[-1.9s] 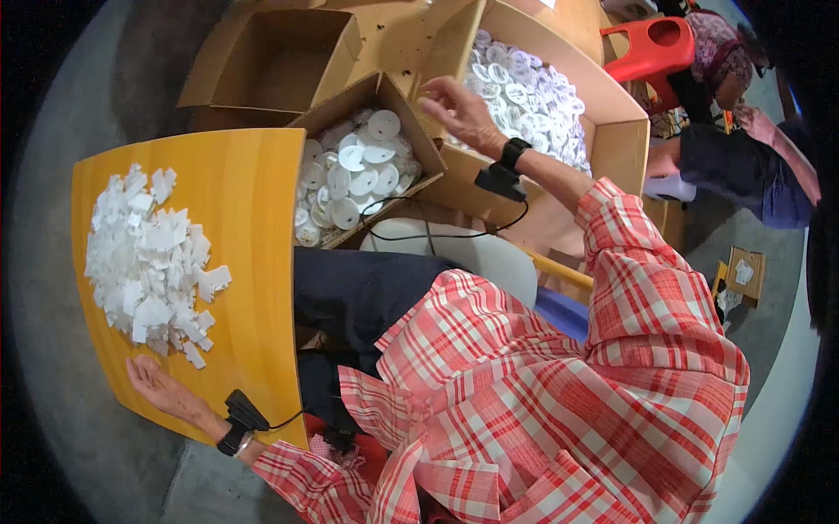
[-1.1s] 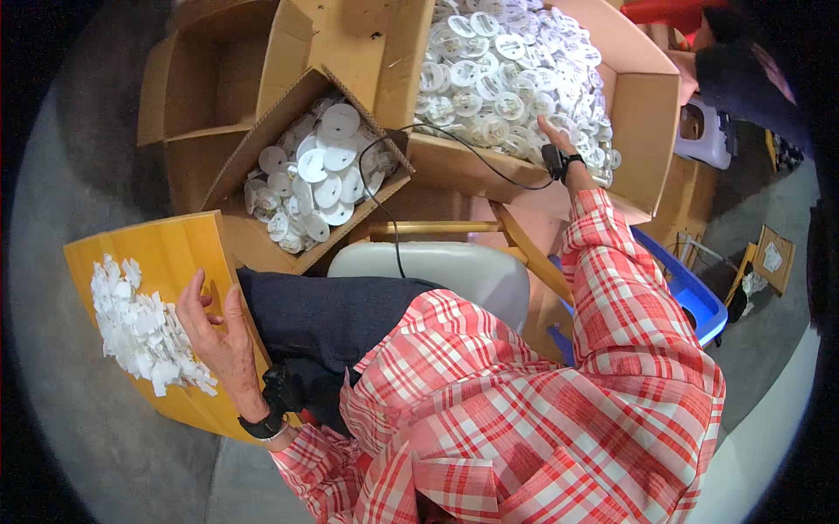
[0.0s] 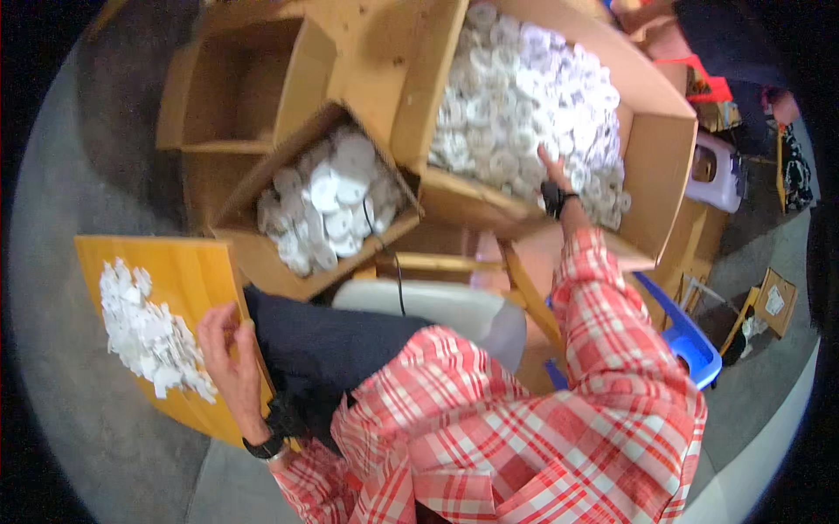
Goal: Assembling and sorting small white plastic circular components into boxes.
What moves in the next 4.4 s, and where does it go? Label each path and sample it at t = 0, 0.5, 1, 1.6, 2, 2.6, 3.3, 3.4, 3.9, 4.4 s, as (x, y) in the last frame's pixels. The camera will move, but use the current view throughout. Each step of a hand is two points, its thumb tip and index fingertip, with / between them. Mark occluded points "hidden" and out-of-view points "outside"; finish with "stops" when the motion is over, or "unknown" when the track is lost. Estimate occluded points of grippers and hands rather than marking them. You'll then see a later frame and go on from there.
handful of white plastic discs: hidden hidden (534, 134) (461, 49) (207, 391) (215, 418) stops
left hand: (242, 328)/(230, 310) (253, 333)/(239, 314) (257, 344)/(242, 326) (224, 388)/(218, 381) (223, 425)/(214, 408) (214, 447)/(202, 430) (210, 437)/(199, 416) (205, 429)/(197, 407) (217, 455)/(210, 437) unknown
right hand: (538, 144)/(552, 147) (515, 128)/(541, 136) (530, 139)/(530, 137) (458, 58)/(449, 51) (201, 406)/(197, 386) (226, 419)/(206, 403) (225, 441)/(219, 438) (216, 408)/(208, 408) (501, 92)/(502, 87) (495, 138)/(514, 136)

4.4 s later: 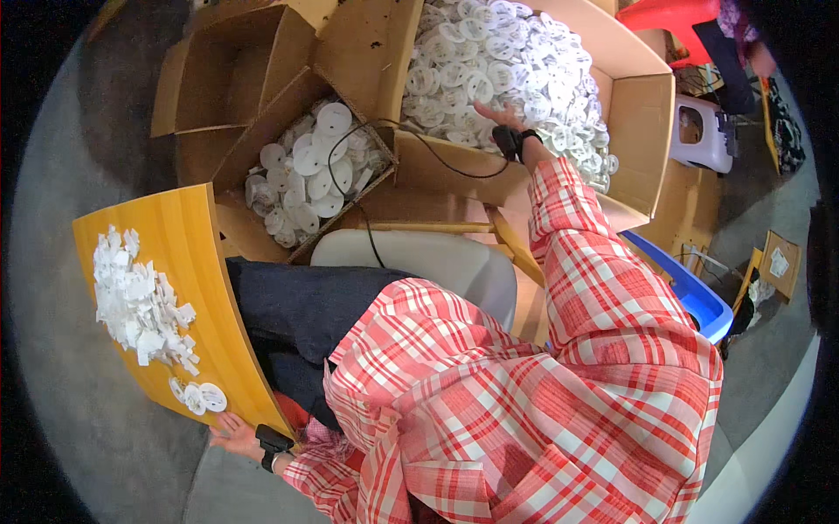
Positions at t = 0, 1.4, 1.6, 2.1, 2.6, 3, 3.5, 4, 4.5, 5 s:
handful of white plastic discs: hidden (494, 80) (481, 90) (472, 86) (452, 75) (456, 74) (481, 40) (204, 365) (196, 400) (198, 393)
right hand: (475, 105)/(497, 107) (476, 73)/(474, 88) (474, 77)/(472, 100) (460, 84)/(472, 84) (444, 74)/(452, 82) (460, 75)/(458, 69) (473, 40)/(464, 31) (200, 373)/(174, 357) (221, 408)/(180, 391) (218, 393)/(190, 390)

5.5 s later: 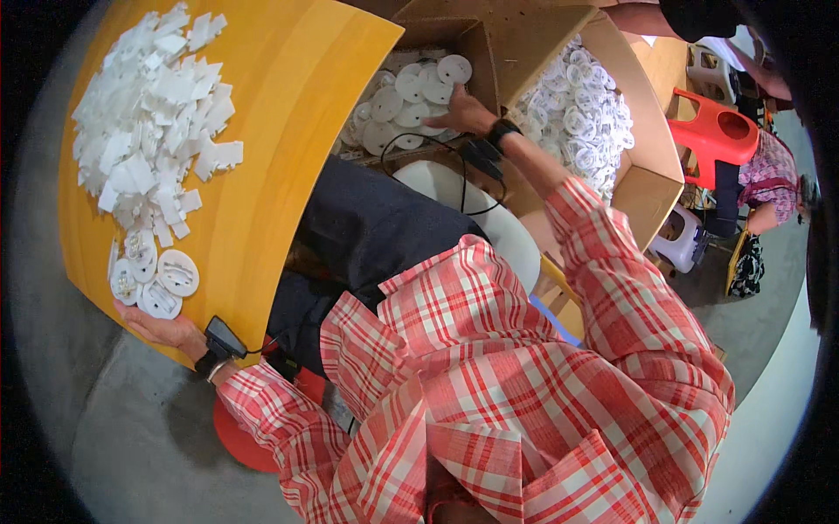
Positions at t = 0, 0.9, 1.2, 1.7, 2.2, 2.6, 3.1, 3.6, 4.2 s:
handful of white plastic discs: hidden hidden hidden hidden hidden hidden hidden (570, 132) (397, 68)
left hand: (123, 317)/(117, 293) (120, 323)/(116, 298) (111, 333)/(108, 303) (128, 366)/(128, 347) (135, 354)/(136, 335) (137, 358)/(137, 332) (146, 350)/(142, 326) (150, 338)/(146, 317) (164, 325)/(157, 298)
right hand: (421, 118)/(453, 72) (355, 105)/(371, 83) (526, 90)/(533, 81) (584, 156)/(584, 174) (579, 132)/(587, 142) (561, 119)/(572, 138) (553, 119)/(567, 126) (563, 126)/(567, 126) (432, 72)/(419, 54)

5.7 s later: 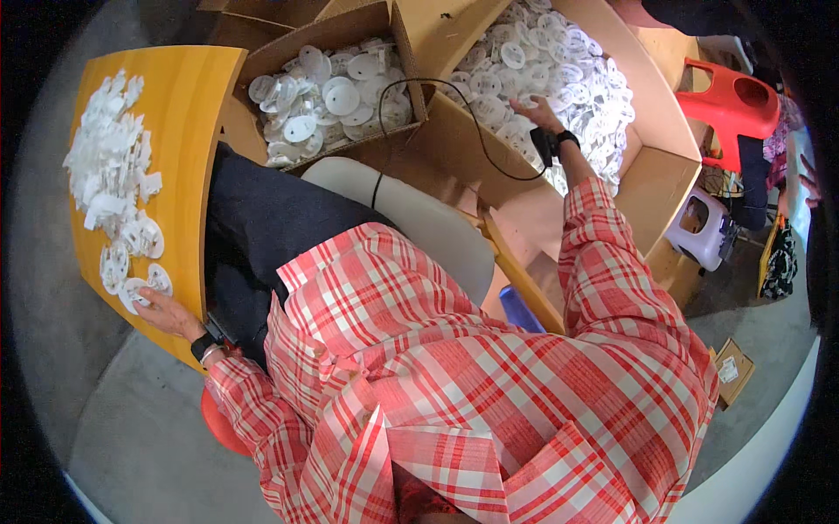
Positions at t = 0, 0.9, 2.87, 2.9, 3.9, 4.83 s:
handful of white plastic discs: hidden (492, 99) (110, 260) (111, 262) (159, 269) (159, 269)
left hand: (143, 286)/(136, 297) (147, 285)/(139, 292) (156, 252)/(125, 296) (155, 253)/(125, 297) (146, 274)/(128, 297) (145, 281)/(120, 300)
right hand: (511, 100)/(528, 94) (484, 112)/(490, 97) (128, 264)/(115, 234) (130, 265)/(114, 234) outside (451, 92)/(480, 64)

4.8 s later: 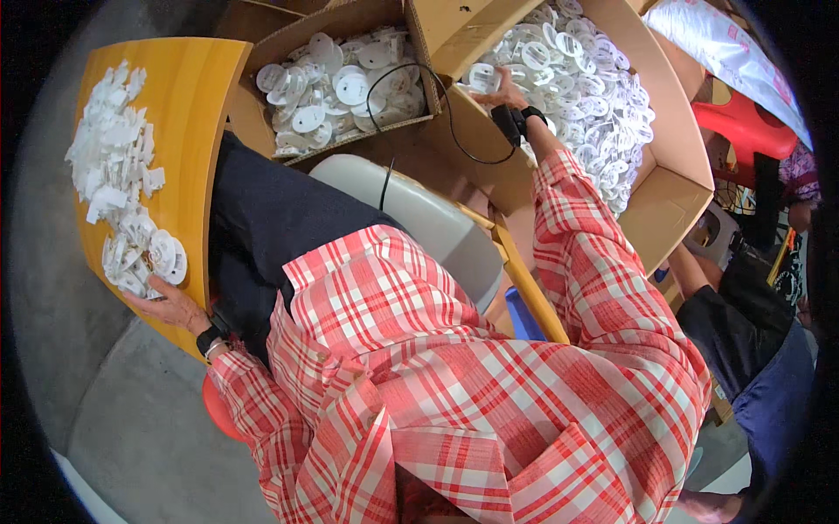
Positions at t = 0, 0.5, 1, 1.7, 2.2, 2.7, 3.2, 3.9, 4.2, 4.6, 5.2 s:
handful of white plastic discs: (484, 81) (484, 79) (568, 96) (616, 64) (537, 108) (548, 101) (569, 57) (580, 101) (568, 87) (574, 81) (537, 24)
left hand: (150, 274)/(124, 291) (150, 280)/(127, 293) (163, 281)/(136, 289) (168, 281)/(131, 296) (168, 286)/(135, 296) (167, 293)/(133, 305) (175, 287)/(136, 304) (184, 290)/(140, 301) (183, 296)/(136, 311) (188, 289)/(136, 291) (192, 291)/(140, 287)
right hand: (469, 97)/(497, 70) (471, 82)/(478, 75) (561, 96)/(564, 91) (596, 62)/(607, 62) (539, 103)/(539, 98) (538, 99)/(537, 95) (558, 58)/(558, 59) (576, 88)/(573, 84) (568, 84)/(568, 88) (566, 78)/(563, 82) (531, 29)/(530, 17)

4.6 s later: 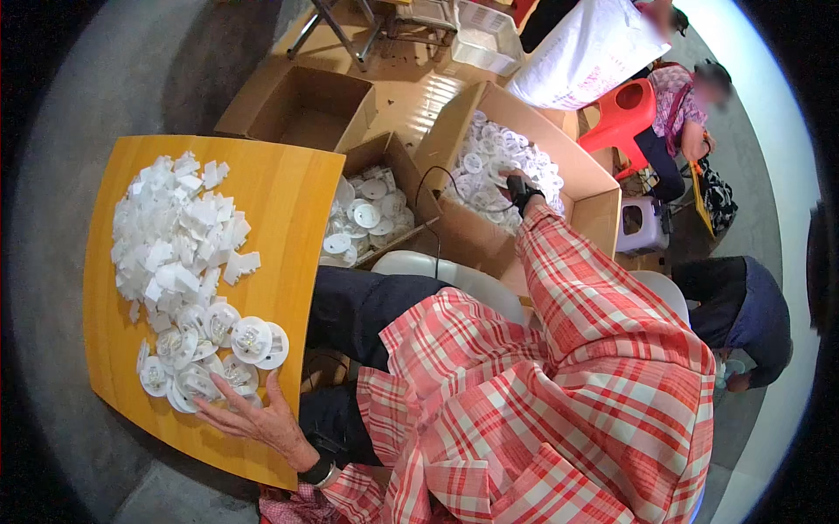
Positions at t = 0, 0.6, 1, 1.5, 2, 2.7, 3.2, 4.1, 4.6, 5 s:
handful of white plastic discs: (502, 174) (477, 142) (250, 262) (204, 378) (193, 379) stops
left hand: (265, 374)/(213, 376) (274, 372)/(221, 370) (281, 371)/(213, 396) (265, 356)/(200, 397) (263, 371)/(187, 402) (234, 397)/(176, 418) (212, 417)/(173, 434) (226, 406)/(180, 425) (261, 355)/(223, 345) (264, 349)/(241, 322)
right hand: (497, 174)/(495, 177) (473, 147)/(470, 138) (245, 257)/(225, 235) (218, 376)/(188, 370) (264, 367)/(212, 350) (263, 336)/(223, 306) (487, 190)/(499, 170) (479, 156)/(485, 149) (283, 223)/(272, 219) (263, 247)/(250, 236)

